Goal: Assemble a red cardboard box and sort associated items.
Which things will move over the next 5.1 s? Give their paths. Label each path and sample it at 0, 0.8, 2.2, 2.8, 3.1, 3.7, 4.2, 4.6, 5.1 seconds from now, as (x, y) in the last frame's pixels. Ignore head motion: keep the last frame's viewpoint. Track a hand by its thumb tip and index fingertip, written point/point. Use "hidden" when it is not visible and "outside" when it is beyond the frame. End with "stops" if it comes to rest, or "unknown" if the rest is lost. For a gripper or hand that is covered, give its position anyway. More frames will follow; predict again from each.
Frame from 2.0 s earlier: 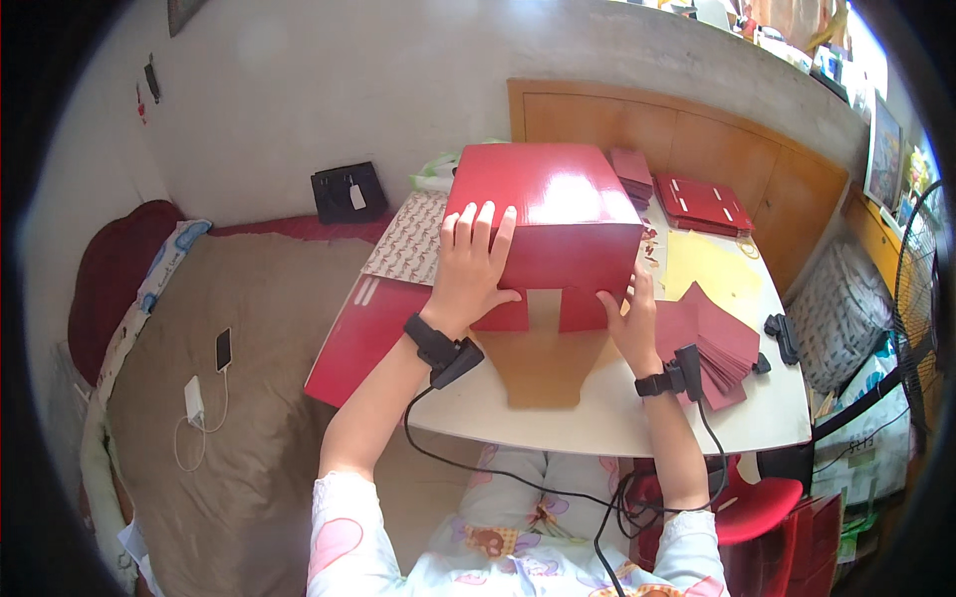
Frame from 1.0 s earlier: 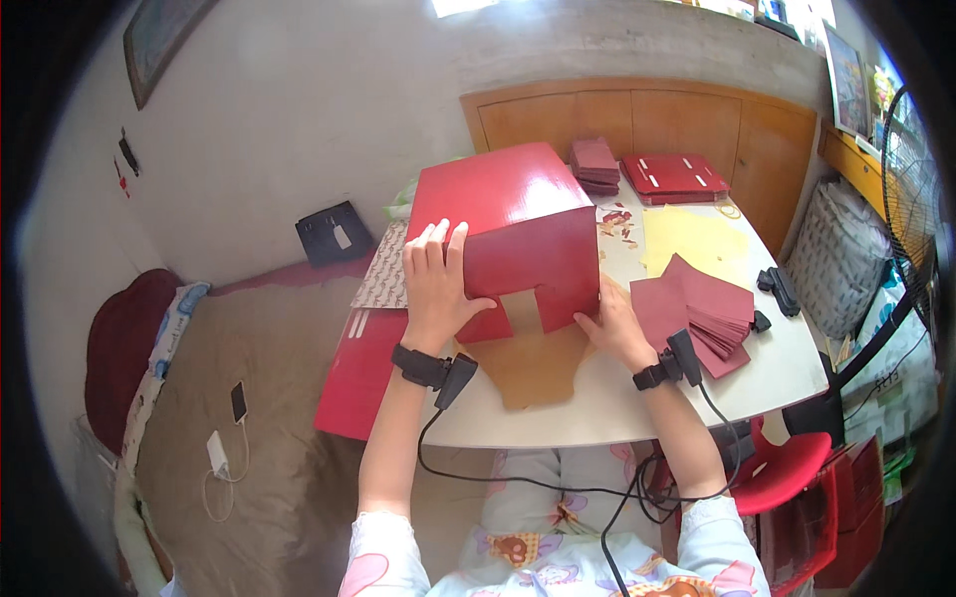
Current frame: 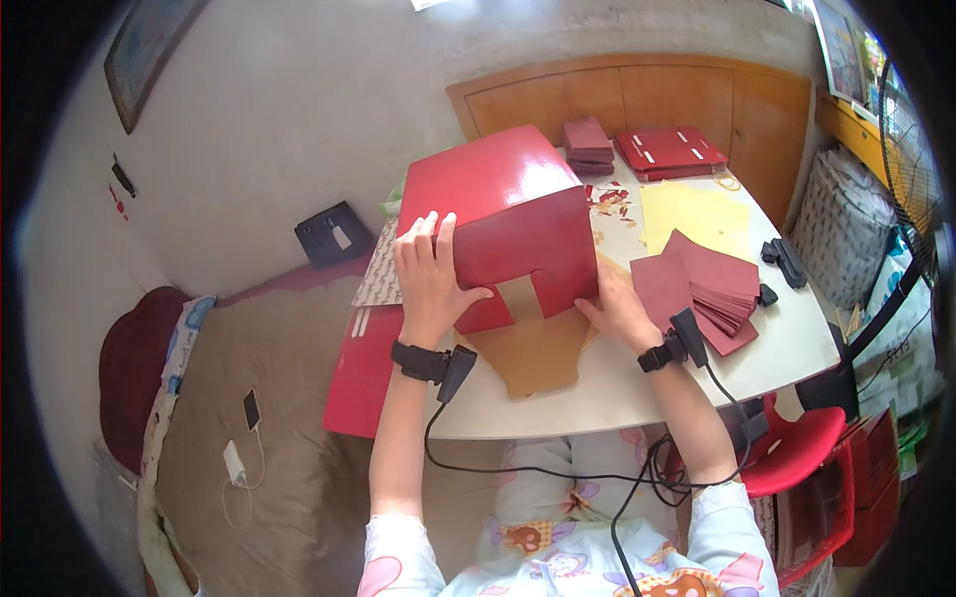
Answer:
left hand: (485, 293)/(450, 217) (483, 293)/(449, 216) (481, 319)/(446, 216) (496, 286)/(458, 219) (508, 289)/(463, 220) (502, 288)/(457, 221) (481, 281)/(452, 213) stops
right hand: (580, 301)/(591, 258) (579, 300)/(591, 258) (570, 290)/(590, 240) (558, 276)/(583, 234) (563, 267)/(585, 239) (562, 269)/(586, 239) (573, 293)/(597, 243) (581, 383)/(571, 323) (546, 346)/(547, 308)

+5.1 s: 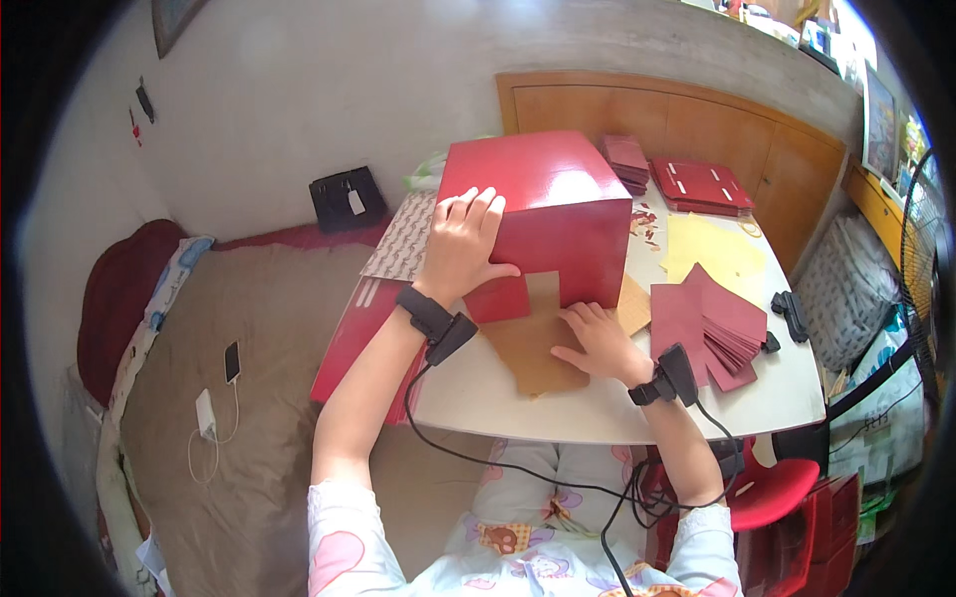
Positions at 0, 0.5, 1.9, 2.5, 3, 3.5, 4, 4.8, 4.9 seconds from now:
right hand: (556, 350)/(563, 313) (552, 339)/(558, 310) (562, 300)/(601, 289) (566, 284)/(565, 282) (544, 292)/(547, 290) (548, 293)/(544, 288) (547, 294)/(546, 286) (544, 293)/(559, 282) (556, 286)/(581, 274)

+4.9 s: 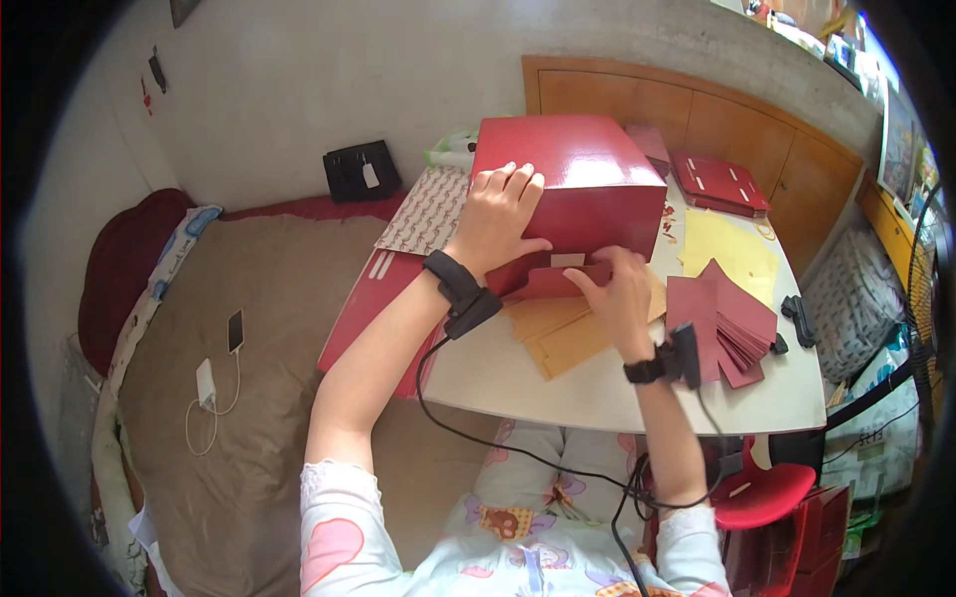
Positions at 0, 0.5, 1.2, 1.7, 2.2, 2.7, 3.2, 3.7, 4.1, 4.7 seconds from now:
left hand: (543, 242)/(540, 178) (541, 242)/(538, 177) (537, 229)/(535, 175) (547, 223)/(544, 169) stops
right hand: (577, 270)/(603, 260) (586, 275)/(591, 286) (571, 236)/(620, 282) (569, 254)/(610, 282) (566, 236)/(621, 276) (560, 232)/(620, 275) (564, 243)/(617, 280) (572, 246)/(606, 284) (557, 255)/(600, 277) (549, 250)/(606, 280)

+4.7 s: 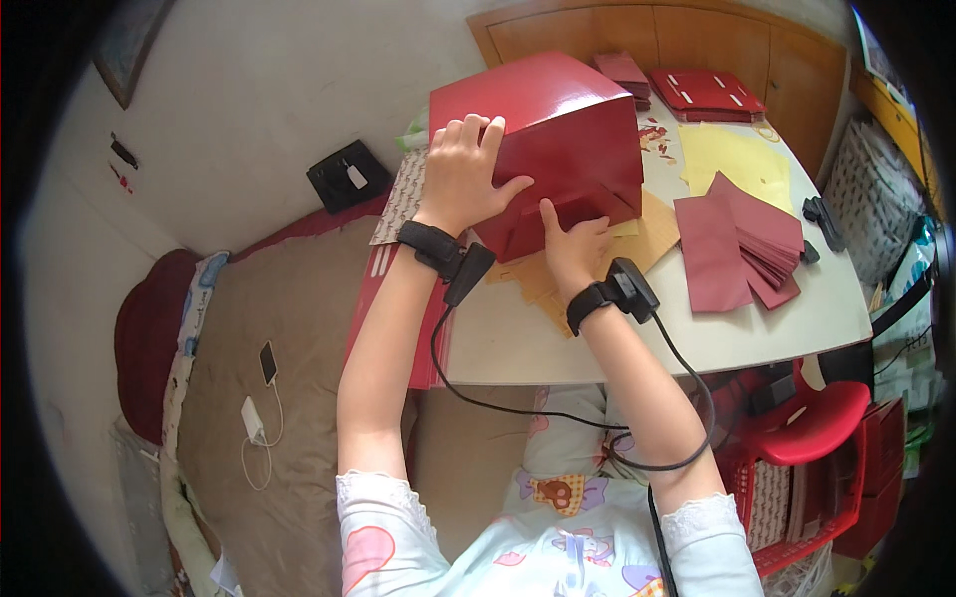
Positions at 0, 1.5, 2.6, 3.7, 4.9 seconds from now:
red cardboard display box: (541, 145) (537, 142) (536, 143) (472, 76) (514, 34)
left hand: (523, 175)/(502, 122) (530, 201)/(499, 125) (433, 169)/(465, 178) (415, 175)/(430, 154) (406, 116)/(421, 106)
right hand: (538, 202)/(609, 219) (570, 197)/(628, 152) (620, 139)/(635, 129) (631, 189)/(637, 119) (650, 75)/(643, 56)

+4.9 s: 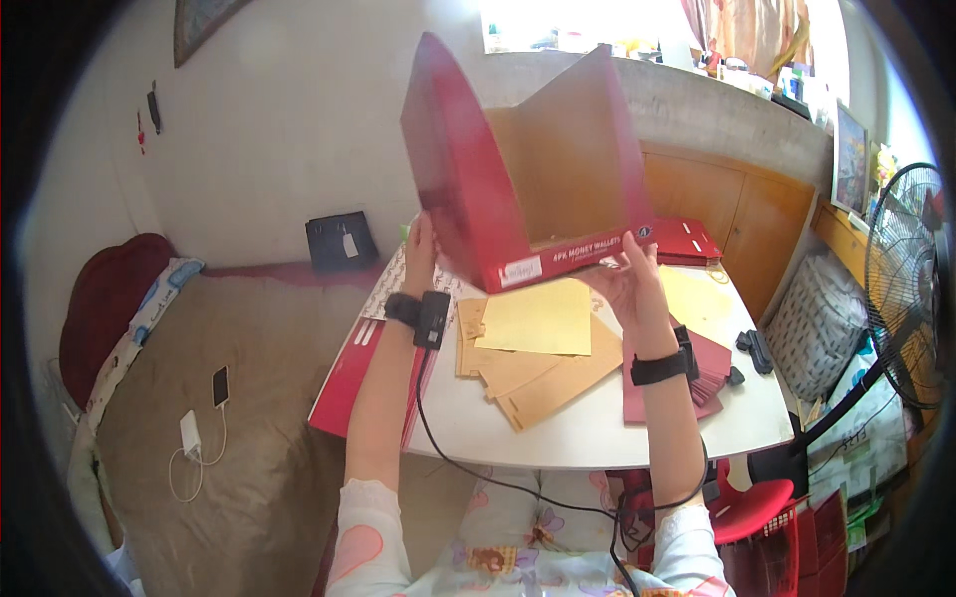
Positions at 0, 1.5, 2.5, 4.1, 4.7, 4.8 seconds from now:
red cardboard display box: (526, 176) (511, 185) (508, 186) (533, 195) (523, 187) (523, 187)
left hand: (417, 216)/(430, 209) (499, 223)/(477, 217) (497, 221)/(487, 224) (512, 237)/(488, 234) (497, 199)/(470, 170) (497, 202)/(472, 171)
right hand: (619, 237)/(618, 216) (562, 240)/(565, 217) (540, 249)/(541, 243) (532, 274)/(531, 259) (561, 188)/(566, 158) (563, 188)/(567, 160)

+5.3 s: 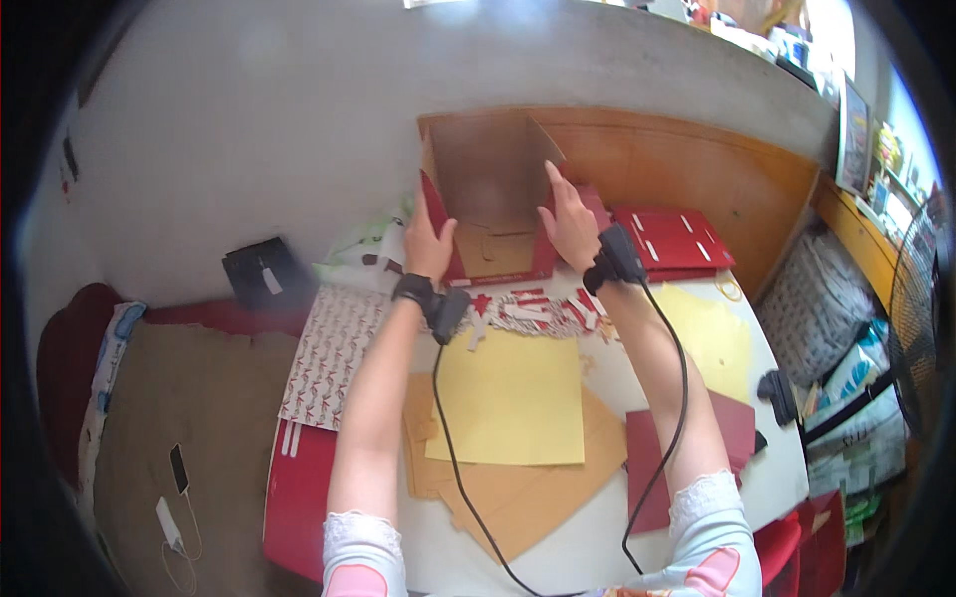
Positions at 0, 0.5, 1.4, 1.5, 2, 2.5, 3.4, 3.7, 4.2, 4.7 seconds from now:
fanned pile of maroon envelopes: (687, 455) (687, 455) (696, 454) (706, 444) (704, 451) (715, 443) stops
yellow paper sheet: (511, 398) (511, 398) (511, 398) (511, 398) (511, 398) (511, 398) (511, 398) (526, 398) (556, 395) (554, 413)
tan cardboard sheet: (538, 500) (538, 500) (538, 500) (538, 500) (538, 500) (541, 508) (551, 518) stops
left hand: (453, 221)/(418, 187) (497, 311)/(466, 263) (548, 497)/(531, 441) (545, 500)/(530, 443) (526, 522)/(504, 480) (513, 529)/(508, 503) (505, 546)/(511, 518) (511, 521)/(506, 494) (489, 422)/(452, 382) (467, 430)/(469, 415)
right hand: (546, 209)/(555, 164) (664, 360)/(666, 324) (697, 390)/(702, 380) (720, 371)/(722, 362) (694, 396)/(697, 382) (594, 450)/(598, 446) (588, 450)/(583, 443) (622, 426)/(621, 423) (664, 405)/(661, 406) (646, 435)/(670, 409)

